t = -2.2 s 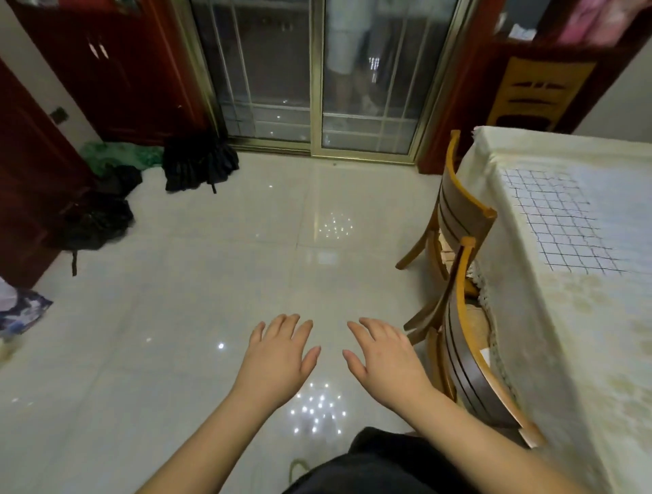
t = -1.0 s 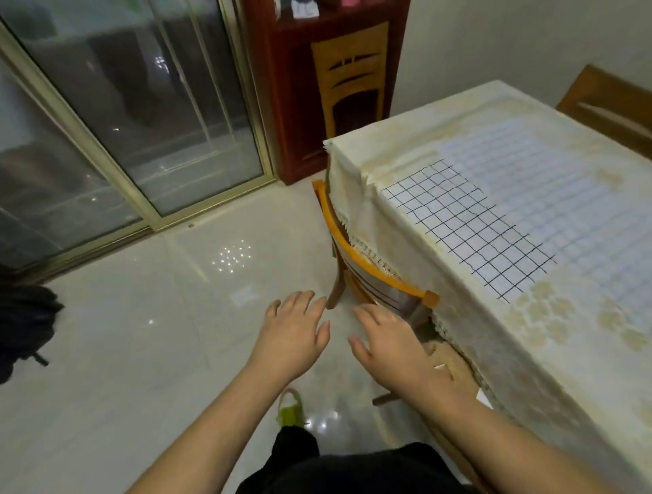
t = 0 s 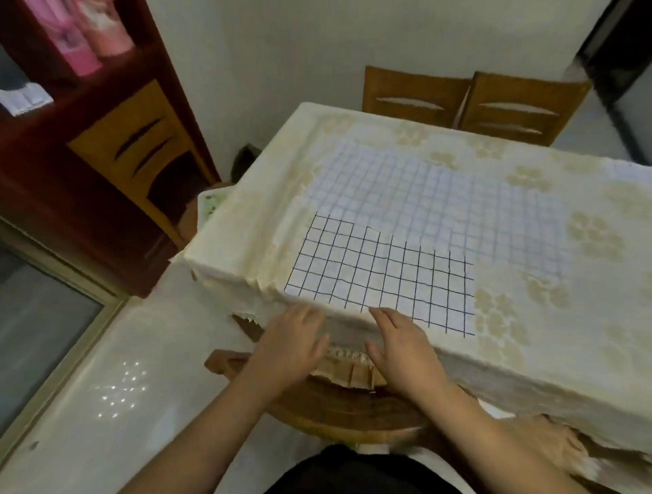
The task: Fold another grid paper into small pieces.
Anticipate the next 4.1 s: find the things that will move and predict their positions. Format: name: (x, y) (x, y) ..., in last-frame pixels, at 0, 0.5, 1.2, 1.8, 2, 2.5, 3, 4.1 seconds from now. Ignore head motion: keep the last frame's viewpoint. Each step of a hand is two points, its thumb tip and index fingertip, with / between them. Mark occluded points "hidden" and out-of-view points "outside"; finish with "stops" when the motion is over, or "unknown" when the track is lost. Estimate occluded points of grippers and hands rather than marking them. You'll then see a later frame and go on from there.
white sheet with bold black grid: (385, 275) (385, 275) (373, 274) (361, 277) (360, 276) (356, 283) (355, 285) (366, 291)
left hand: (328, 332)/(326, 308) (358, 281)/(364, 267) (363, 272)/(380, 270) (370, 290)/(395, 266) (374, 295)/(386, 272) (362, 280)/(382, 268) (340, 259)/(360, 249) (343, 261)/(348, 260)
right hand: (366, 338)/(371, 306) (379, 295)/(382, 289) (378, 306)/(390, 306) (366, 302)/(398, 303) (375, 297)/(406, 303) (387, 301)/(421, 300) (374, 309)/(394, 302) (393, 304)/(395, 310)

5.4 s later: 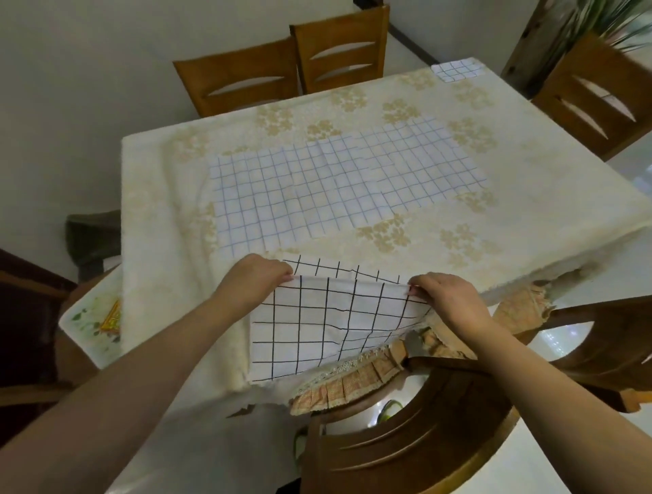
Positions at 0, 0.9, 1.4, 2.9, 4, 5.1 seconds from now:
white sheet with bold black grid: (334, 311) (300, 256) (296, 296) (301, 306) (296, 306) (246, 293)
left hand: (290, 272)/(279, 280) (209, 276)/(217, 271) (222, 329)/(227, 316) (269, 331)/(240, 329) (258, 329)/(250, 317) (183, 290)/(181, 288)
right hand: (413, 291)/(413, 284) (391, 305)/(373, 296) (351, 353)/(341, 345) (301, 263)/(319, 260) (331, 265)/(326, 256) (302, 257)/(306, 262)

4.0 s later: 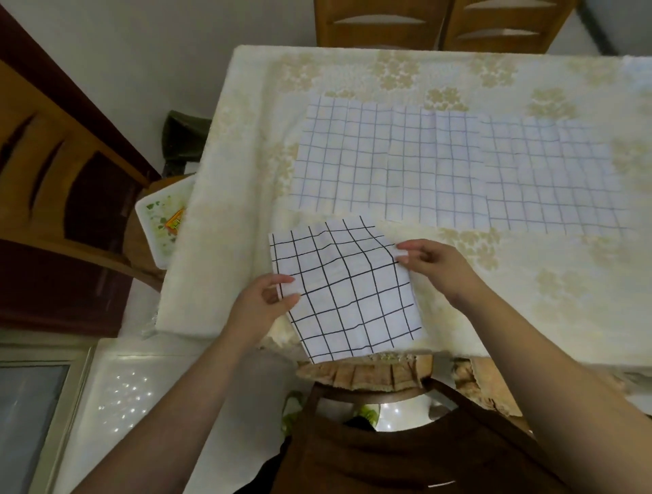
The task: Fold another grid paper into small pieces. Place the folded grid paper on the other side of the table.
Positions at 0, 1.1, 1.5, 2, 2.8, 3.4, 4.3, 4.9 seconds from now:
white sheet with bold black grid: (344, 288) (301, 260) (306, 286) (311, 289) (289, 303) (291, 298) (282, 309) (320, 340)
left hand: (298, 295)/(295, 280) (240, 230)/(239, 227) (291, 263)/(290, 261) (292, 241)/(313, 256) (256, 305)/(253, 311) (249, 294)/(250, 286) (243, 295)/(245, 291) (277, 311)/(279, 312)
right hand: (399, 261)/(397, 249) (377, 246)/(379, 253) (334, 274)/(333, 283) (325, 291)/(310, 272) (346, 313)/(351, 296) (312, 286)/(350, 270) (318, 306)/(317, 306) (366, 351)/(363, 346)

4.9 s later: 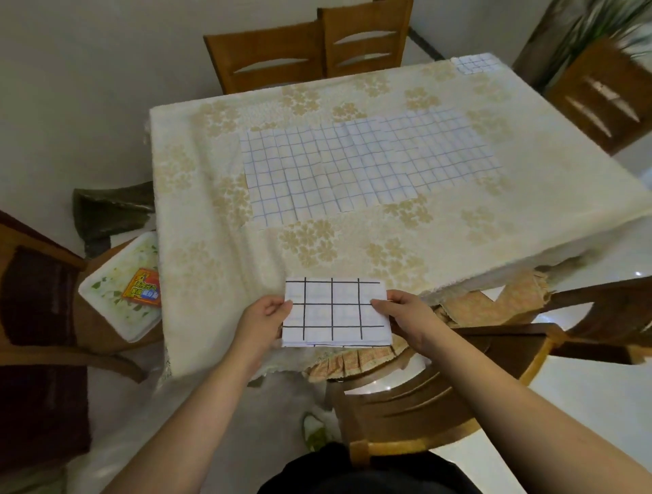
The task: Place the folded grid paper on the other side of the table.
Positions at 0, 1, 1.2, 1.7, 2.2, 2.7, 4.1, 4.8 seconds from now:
white sheet with bold black grid: (335, 312) outside outside outside outside outside outside outside
left hand: (291, 304)/(293, 304) (647, 481)/(639, 470) outside outside outside outside outside outside
right hand: (373, 303)/(369, 302) outside outside outside outside outside outside outside

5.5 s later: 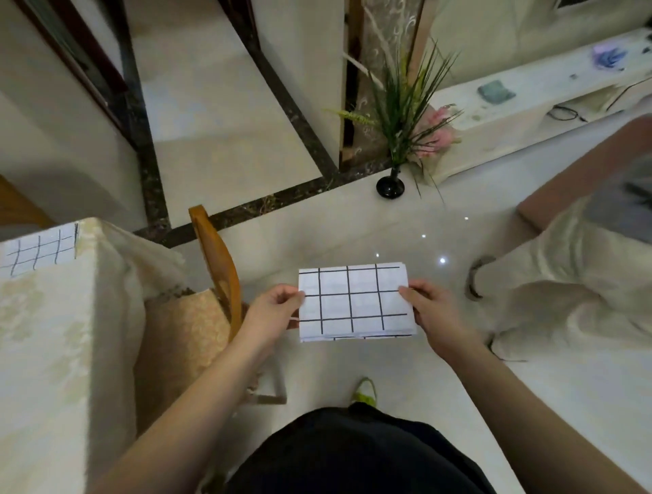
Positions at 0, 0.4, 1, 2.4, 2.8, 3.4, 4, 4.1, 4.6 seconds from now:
white sheet with bold black grid: (356, 301) (339, 267) (280, 192) (129, 204) (109, 223) (72, 264) (86, 272) stops
left hand: (302, 295)/(305, 298) (295, 251)/(300, 254) (225, 165)/(230, 167) (87, 192)/(92, 193) (76, 219)/(82, 221) (55, 235)/(59, 232) (68, 245)/(70, 238) (70, 246)/(71, 240) (54, 234)/(47, 259)
right hand: (401, 290)/(396, 287) (377, 236)/(373, 235) (297, 148)/(296, 149) (100, 146)/(98, 149) (59, 175)/(60, 181) outside outside outside (11, 250)/outside

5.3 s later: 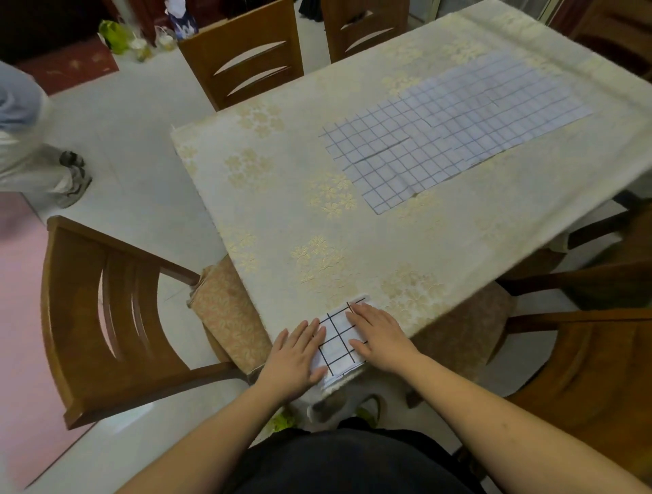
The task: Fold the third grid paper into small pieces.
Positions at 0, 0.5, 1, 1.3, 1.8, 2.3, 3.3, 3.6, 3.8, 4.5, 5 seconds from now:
white sheet with faint grid: (392, 152) (392, 152) (392, 152) (392, 152) (392, 152) (392, 159) (388, 196) (375, 220) (369, 224) (339, 227) (359, 213)
left hand: (326, 365)/(320, 331) (337, 294)/(336, 284) (341, 262)/(345, 247) (351, 241)/(354, 227) (379, 209)/(377, 197) (372, 207)/(369, 200) (328, 230)/(332, 240) (315, 239)/(334, 249) (297, 244)/(301, 251) (261, 198)/(266, 201) (380, 213)/(380, 209)
right hand: (351, 336)/(349, 308) (396, 290)/(388, 286) (403, 277)/(401, 267) (410, 247)/(409, 239) (415, 190)/(426, 177) (414, 185)/(416, 189) (356, 225)/(356, 226) (344, 236)/(344, 237) (338, 245)/(338, 248) (362, 249)/(366, 245) (404, 234)/(395, 235)

